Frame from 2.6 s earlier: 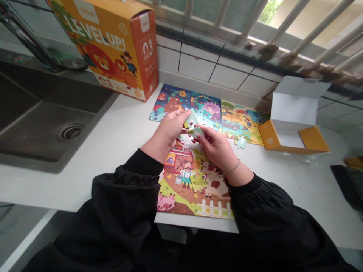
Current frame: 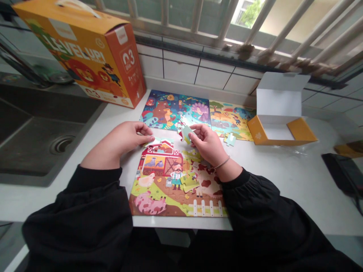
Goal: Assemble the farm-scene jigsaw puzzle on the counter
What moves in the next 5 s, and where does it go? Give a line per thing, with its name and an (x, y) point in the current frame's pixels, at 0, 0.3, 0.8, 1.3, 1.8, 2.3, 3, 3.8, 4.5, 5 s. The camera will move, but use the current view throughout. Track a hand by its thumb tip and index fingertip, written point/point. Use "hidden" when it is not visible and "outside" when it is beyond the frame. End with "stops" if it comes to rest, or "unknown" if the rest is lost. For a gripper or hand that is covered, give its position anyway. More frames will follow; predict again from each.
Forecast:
pale blue and green puzzle piece: (186, 133) (186, 134) (181, 142) (181, 144) (182, 143) (182, 145) (182, 145) (173, 138) stops
pale blue puzzle piece with cloud: (230, 139) (230, 139) (230, 139) (230, 139) (230, 139) (230, 139) (230, 139) (220, 139) (213, 139) (207, 142)
left hand: (156, 140)/(151, 137) (156, 139)/(150, 136) (159, 141)/(152, 139) (161, 143)/(156, 139) (162, 143)/(159, 140) (162, 144)/(161, 142) (162, 143)/(159, 142) (167, 143)/(157, 146) stops
right hand: (188, 134)/(190, 130) (188, 134)/(190, 131) (186, 141)/(183, 140) (178, 151)/(178, 140) (177, 148)/(177, 141) (176, 148)/(175, 144) (176, 148)/(175, 143) (211, 125)/(218, 118) (218, 130)/(218, 128) (204, 143)/(213, 139)

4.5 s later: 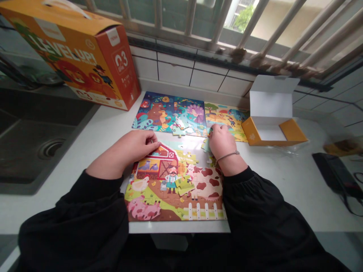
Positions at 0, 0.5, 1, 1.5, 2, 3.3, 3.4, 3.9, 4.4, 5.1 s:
pale blue puzzle piece with cloud: (208, 141) (202, 144) hidden hidden hidden hidden hidden hidden hidden (183, 142)
pale blue corner puzzle piece: (183, 123) (183, 123) (179, 122) (179, 127) (177, 128) (178, 132) (176, 130) (167, 140) stops
pale blue edge puzzle piece: (179, 131) (179, 131) (179, 131) (179, 132) (180, 132) (183, 135) (183, 133) (184, 138) (187, 137) (198, 143)
left hand: (161, 145)/(152, 148) (159, 145)/(152, 148) (158, 144)/(150, 147) (156, 143)/(149, 146) (157, 143)/(149, 145) (157, 143)/(149, 146) (162, 145)/(154, 147) (169, 143)/(158, 148) stops
right hand: (212, 132)/(213, 130) (199, 146)/(208, 141) (180, 128)/(185, 126) (174, 134)/(178, 124) (175, 138)/(176, 122) (175, 142)/(178, 133) (174, 139)/(178, 132) (185, 138)/(187, 142) (186, 137)/(185, 135) (196, 143)/(198, 141)

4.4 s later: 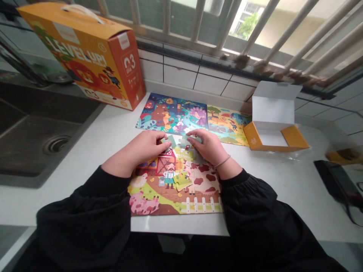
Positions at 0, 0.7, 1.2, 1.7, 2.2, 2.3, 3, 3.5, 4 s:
pale blue edge puzzle piece: (189, 138) (200, 145) (211, 143) (212, 146) (212, 145) (212, 145) (199, 141) (190, 142) (188, 143)
right hand: (189, 139)/(187, 136) (198, 145)/(200, 144) (210, 144)/(213, 140) (211, 145)/(214, 143) (209, 151)/(212, 143) (209, 151)/(213, 142) (195, 147)/(197, 131) (190, 143)/(186, 139) (184, 145)/(182, 142)

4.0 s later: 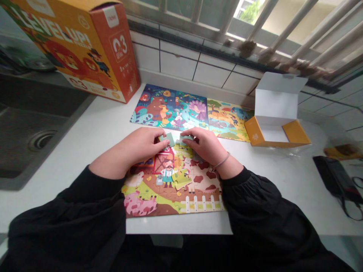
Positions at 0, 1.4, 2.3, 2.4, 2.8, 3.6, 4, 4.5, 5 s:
pale blue corner puzzle piece: (168, 140) (174, 140) (178, 140) (179, 141) (180, 137) (181, 136) (186, 142) (200, 141) (201, 145)
left hand: (170, 143)/(161, 145) (172, 143)/(172, 144) (176, 141)/(181, 142) (177, 142)/(182, 144) (172, 141)/(182, 131) (180, 142)/(178, 130) (184, 148)/(180, 142) (186, 156)/(179, 143) (168, 183)/(169, 171)
right hand: (183, 141)/(181, 137) (184, 137)/(181, 135) (182, 141)/(181, 139) (181, 143)/(180, 139) (184, 140)/(184, 127) (192, 137)/(187, 138) (185, 150)/(184, 143) (201, 146)/(198, 139) (198, 149)/(194, 144)

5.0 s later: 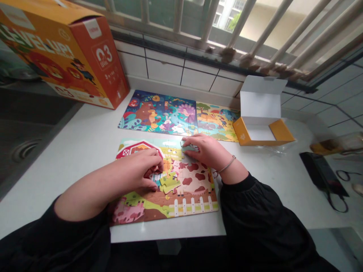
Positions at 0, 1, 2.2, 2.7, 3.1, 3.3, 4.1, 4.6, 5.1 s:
pale blue corner puzzle piece: (189, 147) (189, 146) (194, 146) (191, 148) (188, 149) (189, 144) (190, 145) (192, 146) (196, 143)
left hand: (156, 188)/(157, 175) (157, 185)/(155, 177) (160, 181)/(155, 177) (160, 179)/(155, 177) (160, 179)/(155, 177) (160, 179)/(154, 177) (160, 177)/(155, 177) (162, 175)/(155, 176) (185, 151)/(183, 144)
right hand: (187, 152)/(183, 148) (183, 150)/(185, 146) (194, 147)/(192, 143) (184, 158)/(183, 144) (190, 154)/(184, 140) (193, 148)/(187, 138) (193, 149)/(184, 148) (192, 150)/(185, 150) (192, 151)/(190, 139)

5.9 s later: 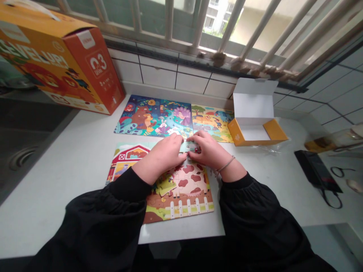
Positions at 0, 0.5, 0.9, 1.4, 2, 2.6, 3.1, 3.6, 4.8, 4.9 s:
left hand: (184, 152)/(182, 146) (184, 153)/(182, 144) (185, 153)/(182, 146) (185, 153)/(182, 142) (186, 153)/(181, 146) (186, 152)/(182, 144) (186, 152)/(184, 148) (186, 151)/(182, 149) (171, 192)/(163, 184) (171, 193)/(164, 184)
right hand: (190, 152)/(187, 143) (190, 152)/(189, 142) (190, 152)/(188, 142) (190, 153)/(193, 141) (194, 146)/(193, 141) (192, 148)/(194, 145) (190, 151)/(190, 145) (193, 149)/(190, 149) (192, 144)/(196, 148) (193, 146)/(196, 150)

